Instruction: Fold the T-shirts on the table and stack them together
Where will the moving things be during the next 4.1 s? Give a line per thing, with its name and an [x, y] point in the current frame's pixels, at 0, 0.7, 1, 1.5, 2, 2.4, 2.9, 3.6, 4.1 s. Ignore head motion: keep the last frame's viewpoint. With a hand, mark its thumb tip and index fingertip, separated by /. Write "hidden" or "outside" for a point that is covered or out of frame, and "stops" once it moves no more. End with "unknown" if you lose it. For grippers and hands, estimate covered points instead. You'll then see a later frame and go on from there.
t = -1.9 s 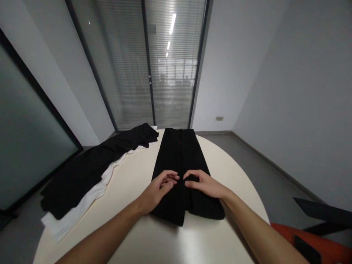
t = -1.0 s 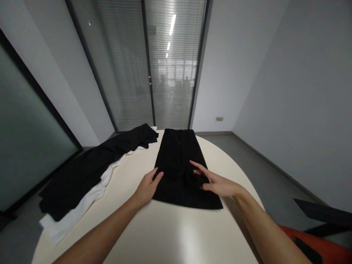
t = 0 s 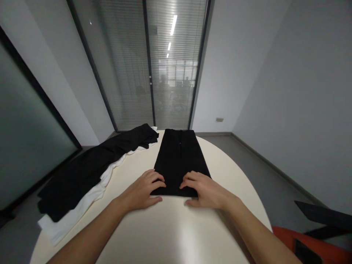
black garment: [180, 161] [176, 185] [176, 187] [176, 186] [177, 179] [176, 175] [176, 176] [175, 173] [173, 192]
left hand: [161, 196]/[166, 187] [148, 244]/[154, 238] [155, 190]/[160, 181] [152, 188]/[154, 186] [157, 156]/[158, 153] [156, 162]/[157, 152] [155, 162]/[154, 153] [153, 163]/[155, 152] [159, 175]/[157, 170]
right hand: [189, 200]/[181, 188] [194, 256]/[180, 239] [184, 197]/[182, 195] [192, 188]/[191, 185] [192, 157]/[189, 154] [191, 159]/[191, 152] [192, 164]/[193, 161] [178, 211]/[172, 208] outside

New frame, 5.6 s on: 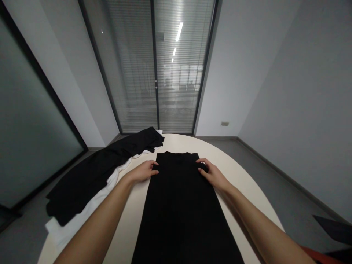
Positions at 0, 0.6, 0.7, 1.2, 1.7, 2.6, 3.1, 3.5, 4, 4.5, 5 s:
black garment: [181, 202] [181, 192] [181, 196] [182, 194] stops
left hand: [159, 171]/[159, 167] [159, 151]/[158, 148] [161, 155]/[159, 151] [162, 154]/[159, 148] [160, 161]/[156, 151] [141, 233]/[157, 195] [140, 230]/[149, 223] [142, 237]/[149, 228] [167, 197]/[171, 177] [167, 196]/[168, 178] [162, 184]/[164, 173]
right hand: [198, 169]/[196, 162] [198, 151]/[199, 145] [196, 154]/[197, 148] [195, 152]/[196, 148] [197, 157]/[201, 147] [226, 226]/[203, 189] [234, 233]/[218, 211] [227, 234]/[217, 220] [194, 199]/[186, 177] [188, 201]/[184, 181] [188, 171]/[188, 160]

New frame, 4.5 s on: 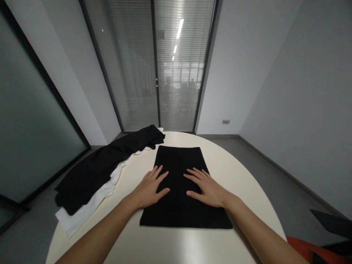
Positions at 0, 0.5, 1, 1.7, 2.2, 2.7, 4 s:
left hand: [168, 189]/[168, 173] [163, 178]/[165, 168] [168, 165]/[169, 157] [170, 159]/[167, 151] [170, 158]/[167, 152] [160, 153]/[157, 147] [159, 154]/[158, 147]
right hand: [187, 193]/[184, 175] [188, 166]/[188, 156] [191, 164]/[192, 156] [189, 156]/[190, 151] [188, 154]/[188, 150] [199, 152]/[199, 149] [197, 152]/[199, 151]

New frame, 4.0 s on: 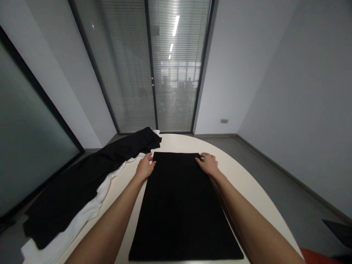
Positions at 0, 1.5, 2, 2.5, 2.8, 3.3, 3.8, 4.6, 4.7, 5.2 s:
black garment: [180, 202] [179, 178] [181, 184] [181, 192] stops
left hand: [154, 161]/[153, 153] [156, 145]/[154, 142] [155, 162]/[153, 157] [146, 208]/[151, 203] [145, 215]/[151, 211] [155, 206]/[152, 211] [168, 187]/[166, 184] unknown
right hand: [196, 158]/[199, 156] [203, 146]/[203, 142] [215, 167]/[209, 162] [229, 212]/[222, 203] [227, 214]/[222, 207] [193, 192]/[187, 184] [185, 211]/[175, 190] [188, 184]/[189, 171] [188, 185]/[188, 171] [185, 196]/[183, 174]

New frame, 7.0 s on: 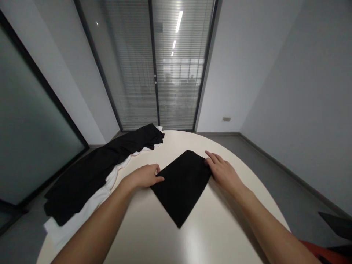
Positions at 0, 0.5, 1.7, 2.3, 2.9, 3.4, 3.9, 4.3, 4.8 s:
black garment: [182, 184] [184, 188] [195, 182] [198, 181] [201, 179] [203, 179] [217, 166] [228, 160] [235, 160]
left hand: [163, 179]/[159, 174] [169, 181]/[163, 180] [163, 168]/[166, 165] [158, 166]/[160, 163] [161, 168]/[163, 163] [186, 194]/[189, 172] [180, 180]/[183, 169] stops
right hand: [215, 168]/[206, 164] [199, 175]/[213, 190] [198, 167]/[199, 160] [177, 179]/[171, 168] [190, 163]/[192, 159] [208, 161]/[213, 169] [224, 152]/[227, 153] [233, 148]/[238, 146] [211, 155]/[207, 148]

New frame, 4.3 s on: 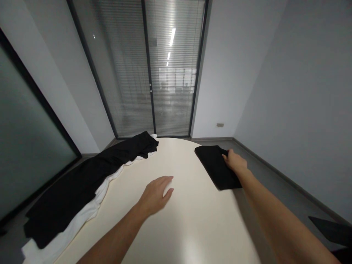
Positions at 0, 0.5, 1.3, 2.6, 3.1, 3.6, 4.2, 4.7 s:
black garment: [87, 180] [87, 180] [87, 180] [85, 180] [85, 182] [99, 181] [107, 183] [115, 185]
left hand: [171, 189]/[174, 179] [171, 191]/[174, 180] [169, 187]/[171, 178] [134, 164]/[128, 156] [133, 166]/[134, 156] [148, 170]/[153, 160] [155, 180]/[161, 172] [170, 191]/[171, 169]
right hand: [224, 154]/[228, 153] [203, 162]/[199, 155] [198, 162]/[202, 154] [189, 168]/[188, 165] [189, 168]/[188, 165] [189, 168]/[188, 165] [184, 171]/[182, 161] [176, 171]/[176, 172]

